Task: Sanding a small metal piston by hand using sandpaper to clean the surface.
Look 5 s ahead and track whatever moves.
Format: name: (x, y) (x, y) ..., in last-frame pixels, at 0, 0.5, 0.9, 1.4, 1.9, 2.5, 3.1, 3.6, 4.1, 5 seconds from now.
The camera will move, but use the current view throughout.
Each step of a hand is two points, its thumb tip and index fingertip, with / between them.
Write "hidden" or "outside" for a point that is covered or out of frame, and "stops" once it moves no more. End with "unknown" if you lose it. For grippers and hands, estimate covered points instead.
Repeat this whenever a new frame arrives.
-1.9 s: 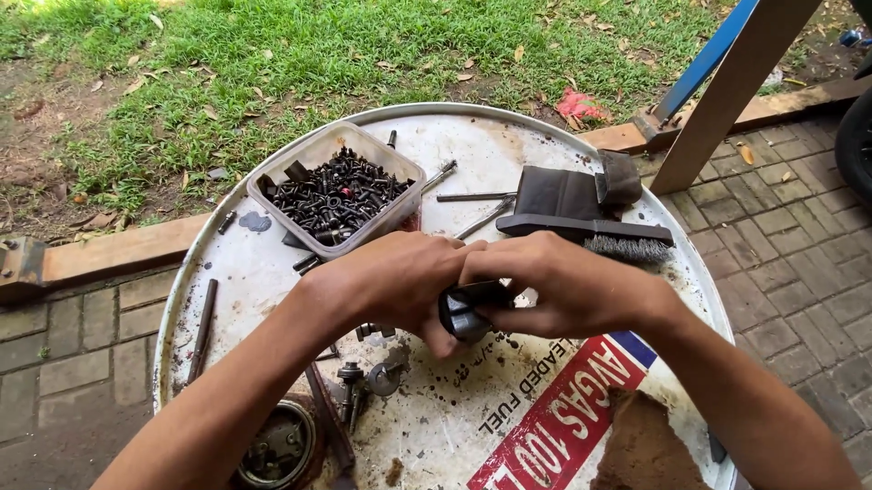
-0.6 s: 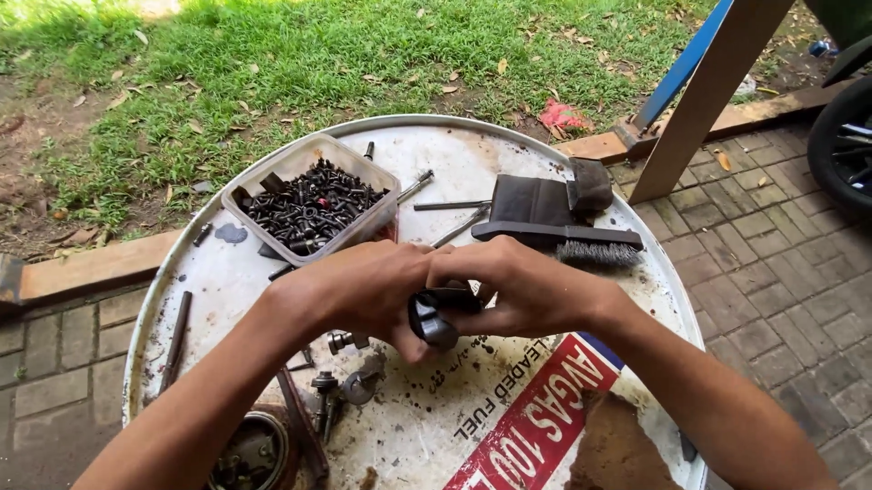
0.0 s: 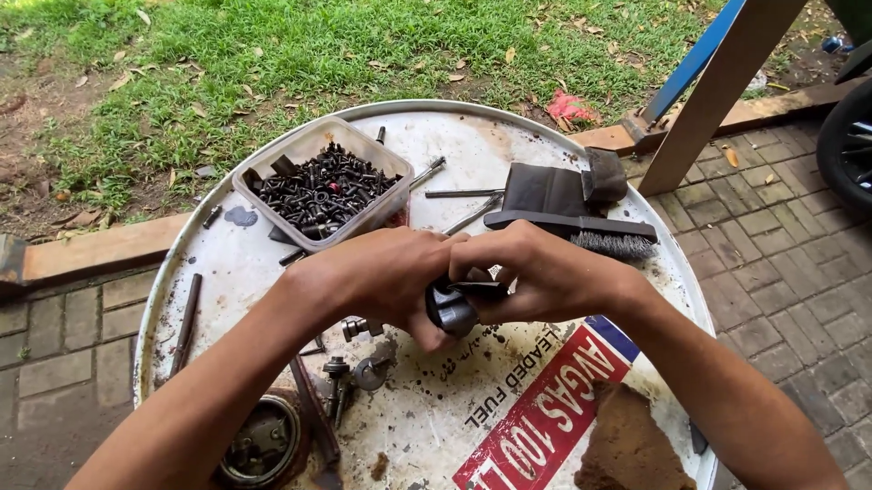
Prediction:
folded piece of black sandpaper: (480, 289) (505, 238) (499, 274) (496, 278) (489, 286) (488, 288) (486, 281) (487, 283) (480, 286) (490, 283)
left hand: (437, 344)/(451, 283) (440, 348)/(460, 268) (443, 348)/(457, 271) (447, 351)/(456, 274) (448, 349)/(456, 273) (445, 347)/(443, 276) stops
right hand: (463, 302)/(444, 292) (480, 260)/(478, 250) (478, 290)/(455, 272) (475, 294)/(456, 276) (475, 298)/(464, 280) (472, 303)/(460, 286) (474, 302)/(445, 276) (469, 303)/(448, 281) (465, 305)/(452, 286) (477, 301)/(451, 277)

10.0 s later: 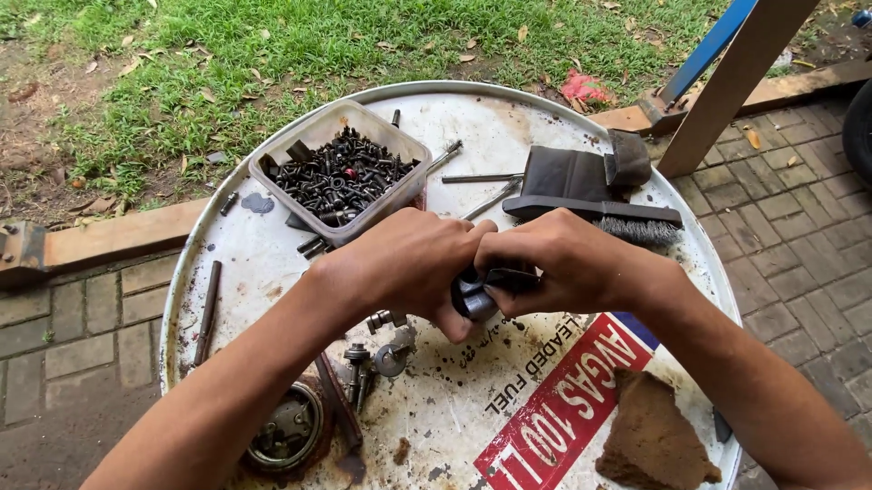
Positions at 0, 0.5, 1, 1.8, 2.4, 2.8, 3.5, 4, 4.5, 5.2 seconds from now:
folded piece of black sandpaper: (511, 278) (517, 251) (531, 252) (505, 280) (507, 275) (494, 275) (489, 282) (475, 282) (477, 279) (494, 278)
left hand: (461, 332)/(461, 265) (459, 336)/(465, 264) (455, 328)/(477, 262) (460, 327)/(471, 262) (460, 330)/(470, 263) (460, 329)/(476, 257) (457, 330)/(465, 267) (449, 333)/(455, 273) (456, 335)/(461, 272) (463, 337)/(480, 257)
right hand: (491, 287)/(474, 267) (486, 266)/(479, 254) (505, 270)/(500, 265) (493, 293)/(475, 264) (488, 284)/(481, 273) (482, 288)/(472, 277) (489, 294)/(484, 282) (488, 290)/(484, 278) (494, 294)/(482, 283) (501, 289)/(495, 279)

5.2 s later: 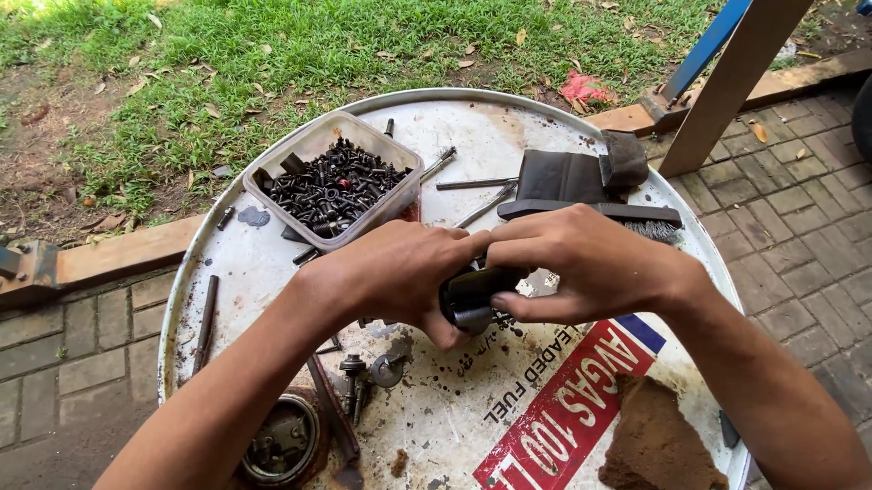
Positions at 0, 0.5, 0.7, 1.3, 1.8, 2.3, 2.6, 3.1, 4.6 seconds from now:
folded piece of black sandpaper: (485, 284) (502, 281) (489, 273) (474, 289) (464, 293) (477, 285) (481, 285) (471, 288) (471, 289)
right hand: (492, 294)/(487, 285) (497, 296)/(482, 273) (494, 283)/(469, 261) (474, 303)/(451, 283) (485, 299)/(472, 286) (482, 299)/(462, 291) (481, 300)/(464, 287) (482, 297)/(460, 290) (471, 296)/(463, 284)

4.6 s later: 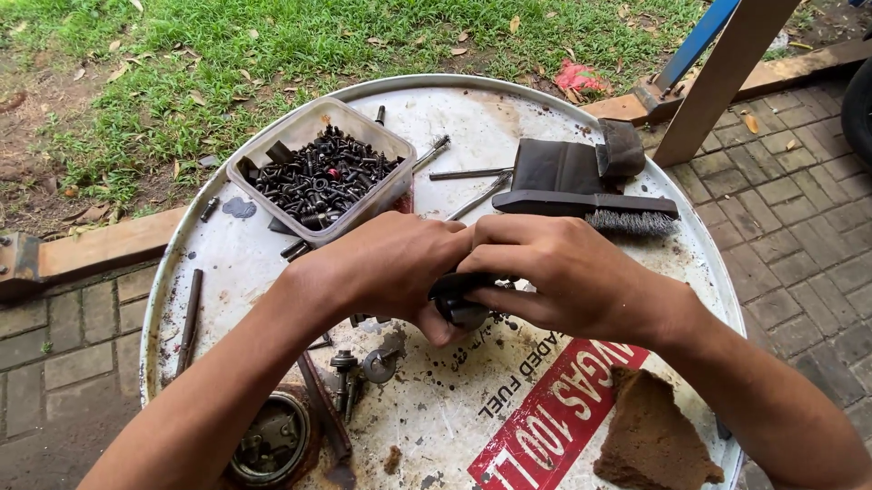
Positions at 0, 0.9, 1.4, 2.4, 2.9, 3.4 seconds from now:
folded piece of black sandpaper: (467, 283) (464, 293) (466, 280) (484, 286) (489, 279) (468, 290)
left hand: (446, 333)/(459, 261) (442, 347)/(454, 272) (440, 345)/(464, 270) (440, 335)/(461, 268) (448, 331)/(463, 268) (444, 334)/(489, 213)
right hand: (467, 290)/(459, 278) (482, 300)/(464, 278) (478, 300)/(467, 279) (500, 299)/(463, 275) (490, 289)/(474, 275) (470, 300)/(461, 281)

